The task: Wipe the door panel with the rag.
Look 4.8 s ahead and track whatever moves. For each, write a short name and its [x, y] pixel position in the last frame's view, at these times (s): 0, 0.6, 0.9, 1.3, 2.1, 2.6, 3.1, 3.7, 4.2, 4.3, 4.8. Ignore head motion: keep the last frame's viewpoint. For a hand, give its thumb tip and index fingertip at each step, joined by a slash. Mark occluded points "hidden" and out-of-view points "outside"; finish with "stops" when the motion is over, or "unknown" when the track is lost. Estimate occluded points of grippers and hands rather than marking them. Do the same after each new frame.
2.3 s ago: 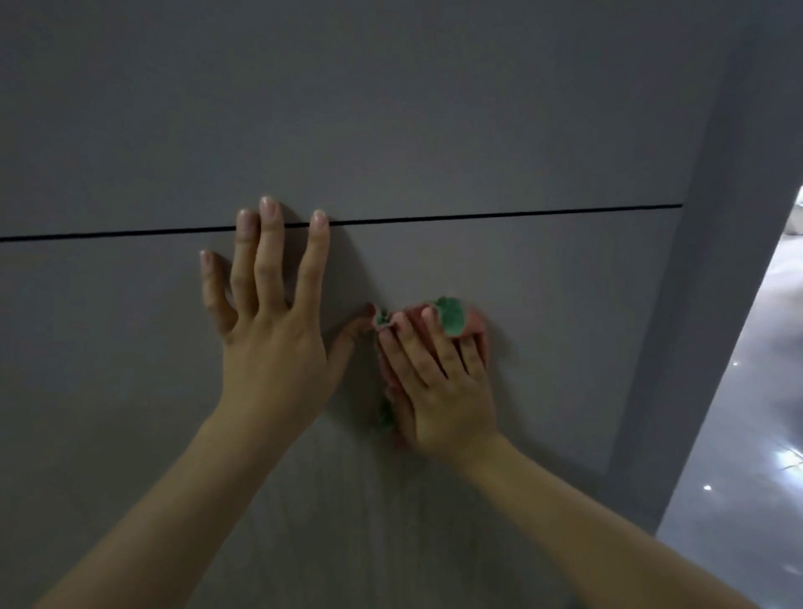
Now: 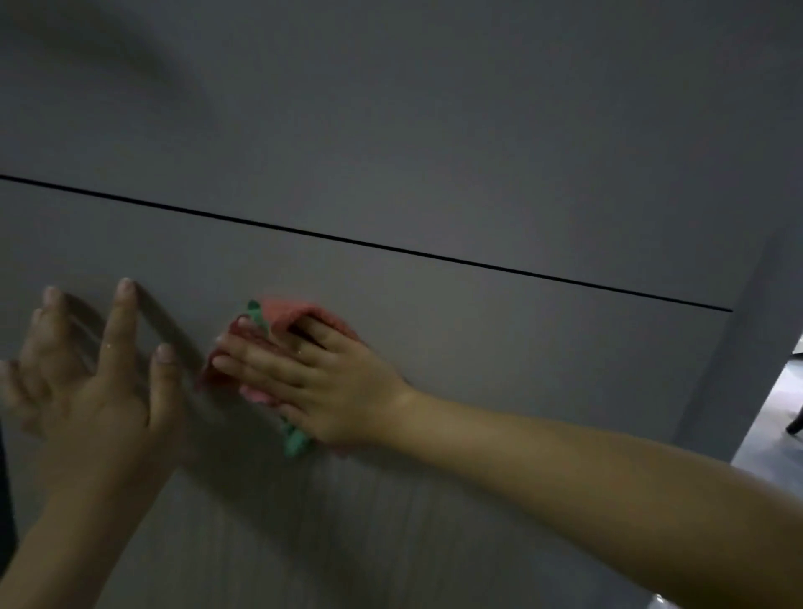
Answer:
pink and green rag: [282, 362] [240, 350] [115, 408] outside outside [50, 440] [106, 466] [148, 415] [208, 437] [213, 448] [277, 467]
left hand: [155, 338]/[112, 292] [67, 392]/[50, 324] outside outside outside outside outside [11, 516]/outside [57, 508]/outside [64, 497]/outside [160, 484]/[74, 456]
right hand: [268, 366]/[236, 328] [215, 363]/[178, 318] [97, 433]/[43, 390] outside outside [51, 465]/outside [106, 490]/[44, 467] [136, 429]/[88, 383] [196, 441]/[155, 397] [201, 465]/[161, 423] [258, 482]/[234, 441]

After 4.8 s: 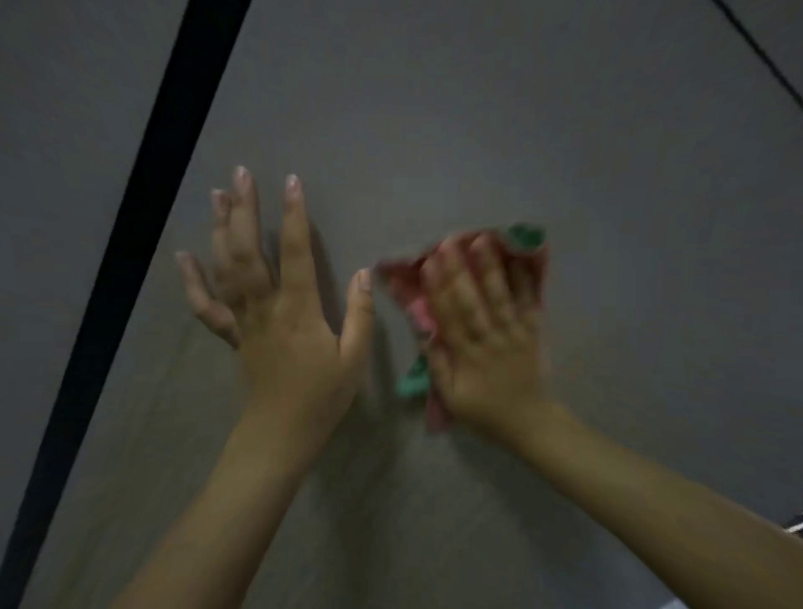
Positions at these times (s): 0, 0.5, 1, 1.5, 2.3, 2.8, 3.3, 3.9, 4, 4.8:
pink and green rag: [469, 308] [515, 306] [435, 251] [422, 103] [163, 306] [90, 254] [433, 375] [623, 446] [641, 435] [656, 477]
left hand: [359, 262]/[280, 177] [389, 274]/[304, 191] [315, 273]/[267, 185] [136, 253]/[58, 174] outside outside [337, 325]/[287, 254] [500, 377]/[484, 303] [523, 388]/[509, 312] [601, 440]/[622, 384]
right hand: [430, 321]/[430, 259] [473, 314]/[495, 246] [396, 265]/[407, 184] [353, 113]/outside [126, 337]/[74, 260] [48, 274]/outside [394, 384]/[410, 321] [590, 431]/[651, 408] [604, 414]/[665, 400] [627, 457]/[673, 434]

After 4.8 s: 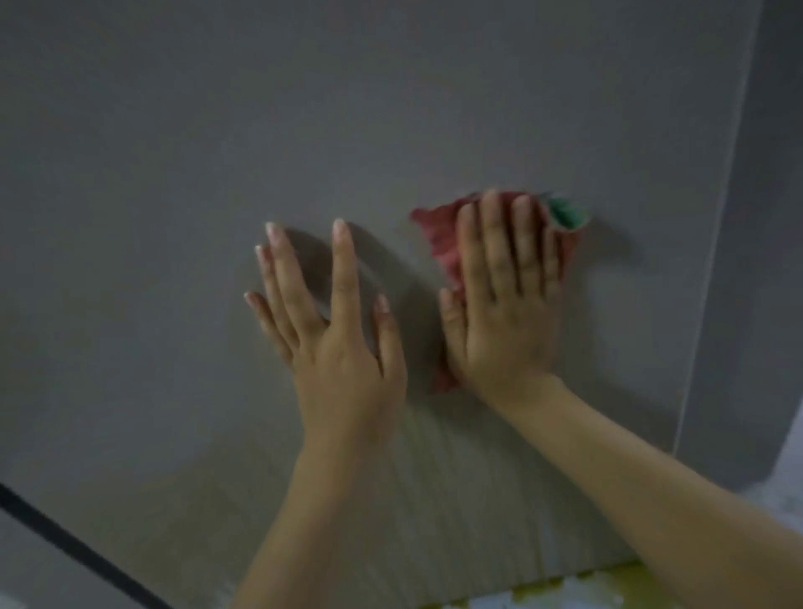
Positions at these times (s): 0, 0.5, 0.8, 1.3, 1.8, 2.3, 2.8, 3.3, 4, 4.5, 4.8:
pink and green rag: [496, 266] [575, 297] [554, 349] [616, 392] [641, 387] [627, 369] [573, 358] [468, 350] [352, 427] [340, 494] [343, 486]
left hand: [376, 291]/[331, 224] [428, 318]/[390, 250] [455, 343]/[415, 278] [468, 371]/[434, 303] [462, 379]/[426, 317] [466, 380]/[424, 318] [459, 388]/[425, 324] [374, 403]/[341, 339] [252, 448]/[213, 394] [353, 516]/[318, 466] [356, 457]/[297, 448]
right hand: [447, 274]/[476, 203] [531, 302]/[571, 240] [523, 355]/[530, 304] [578, 398]/[603, 356] [601, 391]/[624, 348] [585, 376]/[611, 332] [536, 364]/[551, 311] [433, 365]/[438, 310] [319, 447]/[283, 416] [336, 417]/[308, 414] [342, 407]/[301, 392]

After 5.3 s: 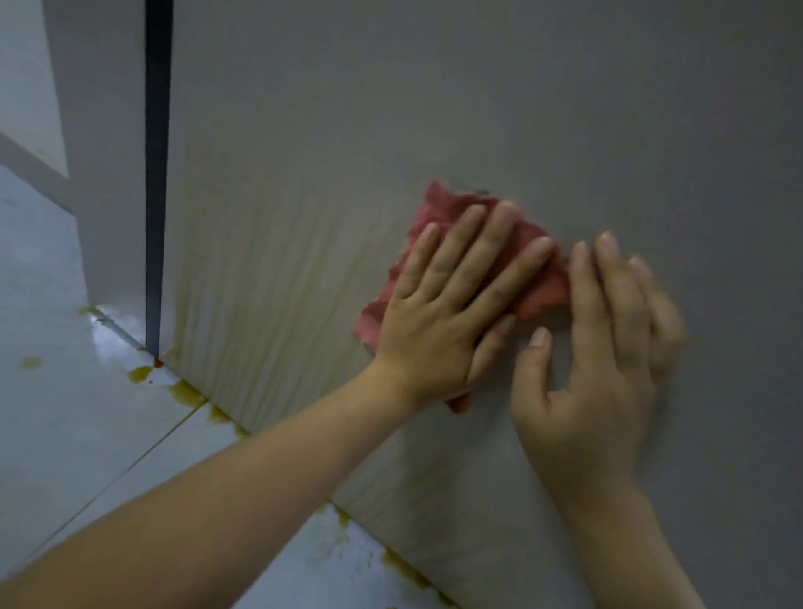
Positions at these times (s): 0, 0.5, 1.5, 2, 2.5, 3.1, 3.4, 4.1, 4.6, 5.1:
pink and green rag: [458, 279] [494, 217] [226, 197] [231, 194] [238, 190] [146, 136] [130, 189] [138, 295] [153, 319] [259, 395]
left hand: [507, 299]/[517, 231] [548, 239]/[574, 158] [255, 181]/[222, 128] unknown
right hand: [556, 322]/[596, 249] [541, 318]/[586, 260] [429, 239]/[475, 169] [446, 273]/[466, 178] [366, 238]/[386, 148] [250, 141]/[218, 53] [193, 115]/[178, 66] [165, 169]/[140, 109] [157, 170]/[133, 102] [222, 248]/[218, 215]

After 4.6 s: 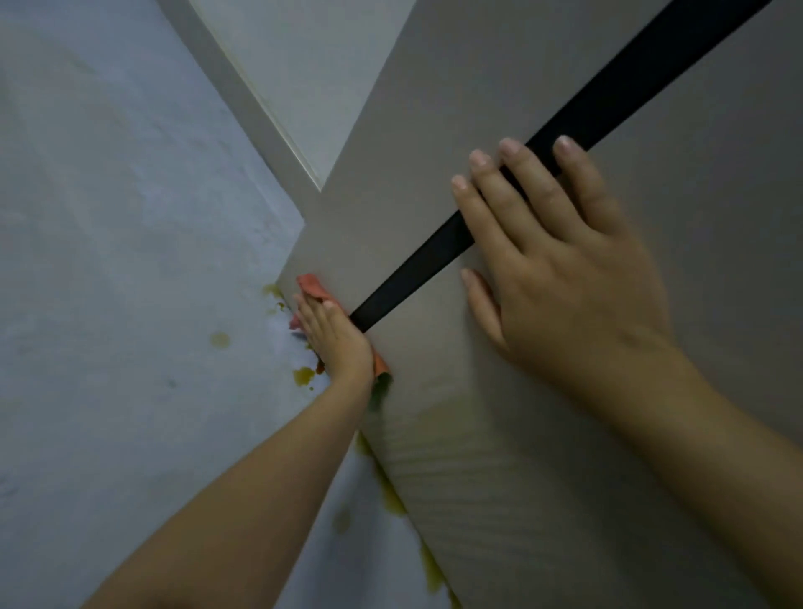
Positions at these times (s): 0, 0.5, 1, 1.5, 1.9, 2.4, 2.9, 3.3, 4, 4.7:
pink and green rag: [336, 334] [430, 475] [394, 429] [420, 468] [480, 527] [441, 426] [545, 540] outside outside outside
left hand: [321, 303]/[295, 289] [417, 439]/[381, 416] [381, 403]/[350, 390] [407, 437]/[368, 425] [511, 515]/[426, 441] [444, 392]/[400, 360] [587, 524]/[530, 459] outside/[638, 543] outside outside
right hand: [473, 250]/[480, 157] [523, 381]/[514, 319] outside/[628, 536] outside/[623, 531] outside/[640, 547] outside/[647, 561] outside/[709, 591] outside outside outside

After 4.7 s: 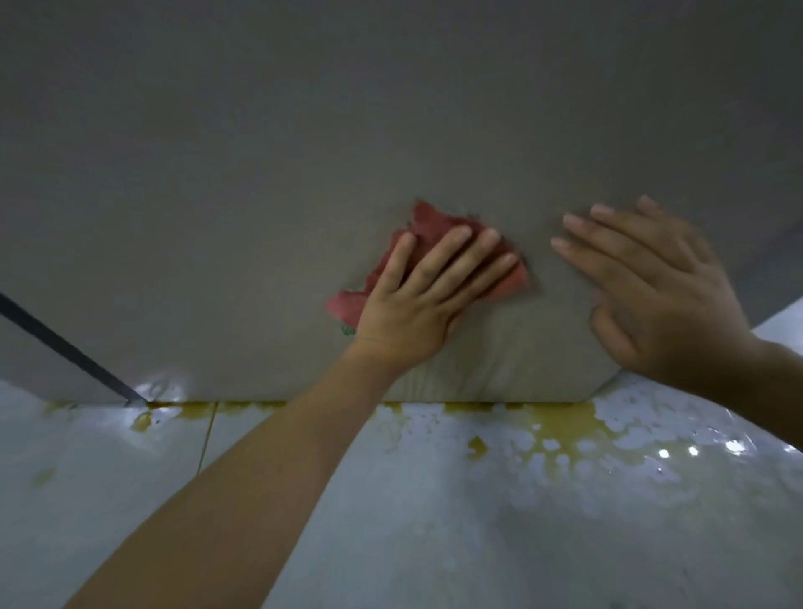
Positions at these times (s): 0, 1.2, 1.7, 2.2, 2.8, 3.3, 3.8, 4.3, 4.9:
pink and green rag: [429, 267] [530, 313] [508, 355] [548, 371] [439, 357] [349, 351] [427, 370] [240, 358] [365, 380]
left hand: [464, 285]/[499, 243] [541, 345]/[597, 339] [505, 389]/[562, 396] [561, 407]/[603, 406] [437, 393]/[488, 401] [361, 391]/[401, 387] [428, 404]/[472, 404] [258, 376]/[303, 377] [356, 411]/[392, 401]
right hand: [605, 280]/[562, 227] [648, 378]/[647, 321] [644, 383]/[641, 323] [649, 381]/[640, 324] [585, 413]/[567, 352] [539, 390]/[515, 337] [532, 395]/[512, 339] [484, 408]/[460, 346] [471, 392]/[447, 334]

